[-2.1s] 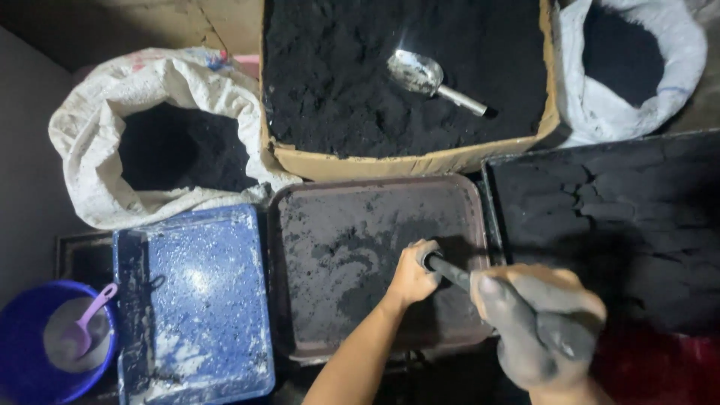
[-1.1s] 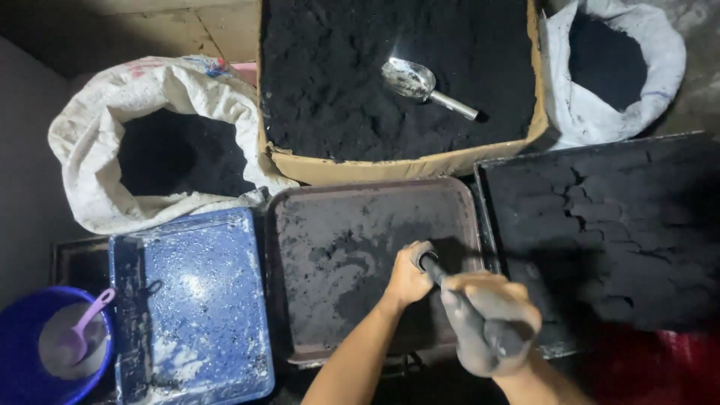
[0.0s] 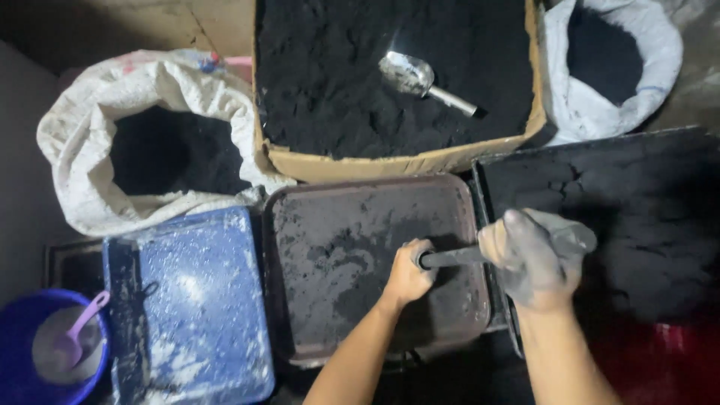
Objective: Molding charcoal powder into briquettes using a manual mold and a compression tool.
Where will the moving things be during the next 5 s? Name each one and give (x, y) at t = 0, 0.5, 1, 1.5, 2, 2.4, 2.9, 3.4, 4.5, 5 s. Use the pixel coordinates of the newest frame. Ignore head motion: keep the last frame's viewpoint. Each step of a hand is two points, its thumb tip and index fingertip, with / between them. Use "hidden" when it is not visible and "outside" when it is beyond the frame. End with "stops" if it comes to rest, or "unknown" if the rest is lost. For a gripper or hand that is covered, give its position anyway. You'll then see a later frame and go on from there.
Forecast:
long dark compression rod: (497, 251) (500, 262) (508, 276) (487, 266) (482, 283) (494, 280) (491, 264) (499, 321) (515, 277) (510, 289)
right hand: (504, 219)/(511, 267) (520, 240)/(522, 255) (544, 241)/(542, 293) (494, 250)/(501, 261) (505, 257)/(497, 276) (511, 259)/(514, 290) (493, 258)/(505, 290) (515, 308)/(530, 320) (548, 235)/(542, 280) (491, 276)/(502, 297)

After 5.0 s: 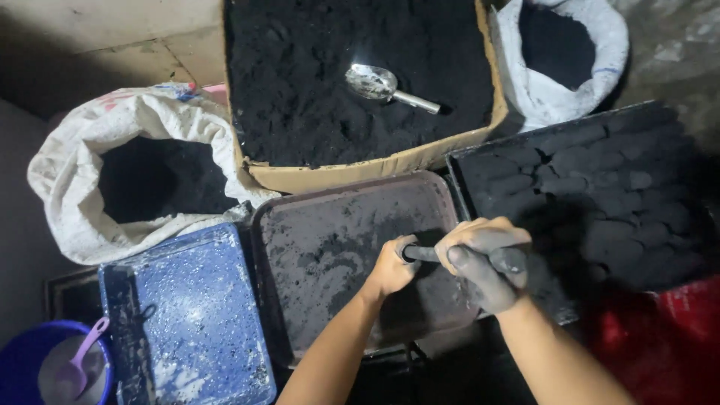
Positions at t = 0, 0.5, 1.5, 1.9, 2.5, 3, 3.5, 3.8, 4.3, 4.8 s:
long dark compression rod: (459, 256) (436, 237) (450, 246) (452, 252) (449, 240) (472, 247) (457, 245) (460, 216) (450, 263) (447, 249)
right hand: (442, 247)/(452, 265) (417, 227)/(429, 237) (469, 220)/(477, 229) (449, 234)/(478, 259) (441, 247)/(458, 237) (488, 225)/(484, 224) (448, 239)/(461, 257) (450, 209)/(481, 224) (450, 239)/(459, 245) (446, 241)/(453, 238)

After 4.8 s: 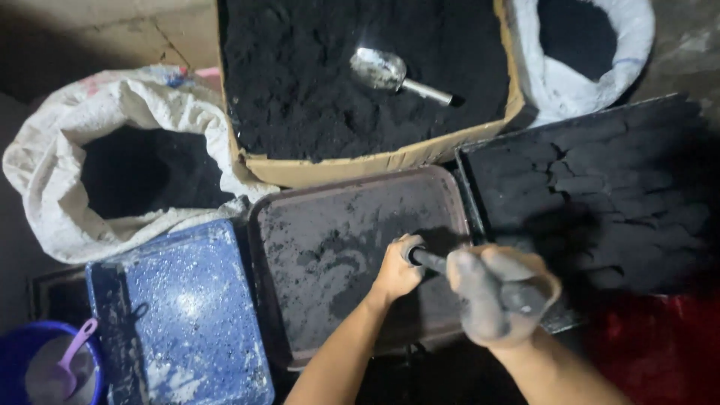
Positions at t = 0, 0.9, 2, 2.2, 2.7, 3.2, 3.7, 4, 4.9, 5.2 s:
metal tube mold: (412, 252) (412, 254) (409, 254) (410, 252) (409, 265) (371, 326) (340, 324) (317, 335) (350, 373) (339, 372)
long dark compression rod: (469, 276) (486, 250) (484, 235) (465, 283) outside (532, 382) (498, 379) outside (496, 404) (495, 397)
left hand: (418, 268)/(420, 263) (424, 266)/(423, 262) (420, 259)/(415, 258) (417, 263)/(420, 258) (419, 271)/(418, 268) (380, 320)/(375, 321) (353, 304)/(345, 301) (332, 312)/(335, 311) (333, 341)/(354, 352) (323, 342)/(347, 344)
right hand: (467, 264)/(478, 265) (447, 266)/(465, 269) (491, 225)/(501, 255) (465, 264)/(457, 277) outside (521, 363)/(518, 385) (486, 353)/(487, 366) outside/(503, 397) outside outside

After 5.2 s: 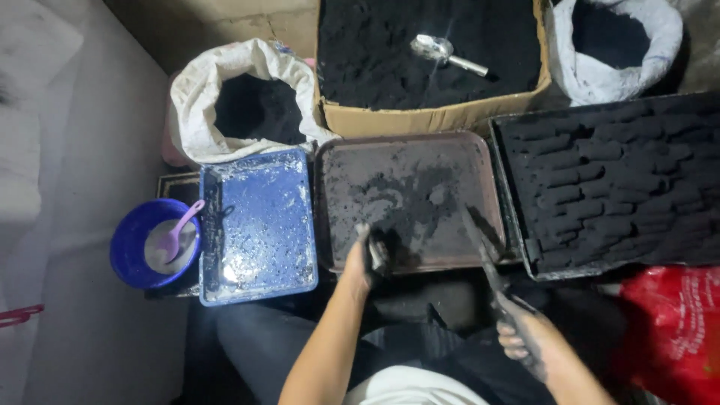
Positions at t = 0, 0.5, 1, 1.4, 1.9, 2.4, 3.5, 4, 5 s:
metal tube mold: (372, 252) (341, 201) stops
long dark compression rod: (496, 281) (423, 244) (410, 253) (411, 256) (408, 261) (404, 264) stops
left hand: (363, 225)/(381, 233) (344, 186)/(347, 192) (344, 181)/(344, 191) (349, 182)/(350, 190) (352, 188)/(351, 193) (350, 190)/(353, 193) (352, 190)/(353, 195) (352, 190)/(354, 194) (360, 196)/(360, 204)
right hand: (498, 298)/(498, 310) (447, 284)/(445, 283) (444, 293)/(447, 288) (443, 294)/(445, 289) (441, 299)/(445, 291) (436, 304)/(441, 294) (436, 304)/(441, 297) (434, 310)/(439, 300) (429, 303)/(430, 297)

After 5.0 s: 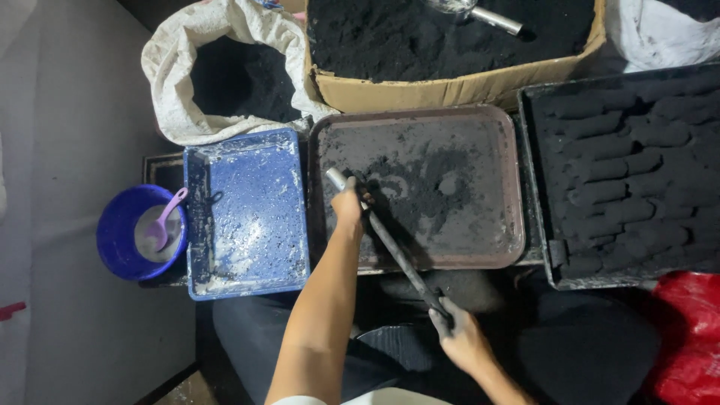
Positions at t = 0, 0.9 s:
metal tube mold: (345, 187) (404, 216)
long dark compression rod: (406, 267) (442, 275)
left hand: (362, 183)/(363, 191) (417, 210)/(416, 216)
right hand: (433, 309)/(436, 300) (453, 301)/(455, 293)

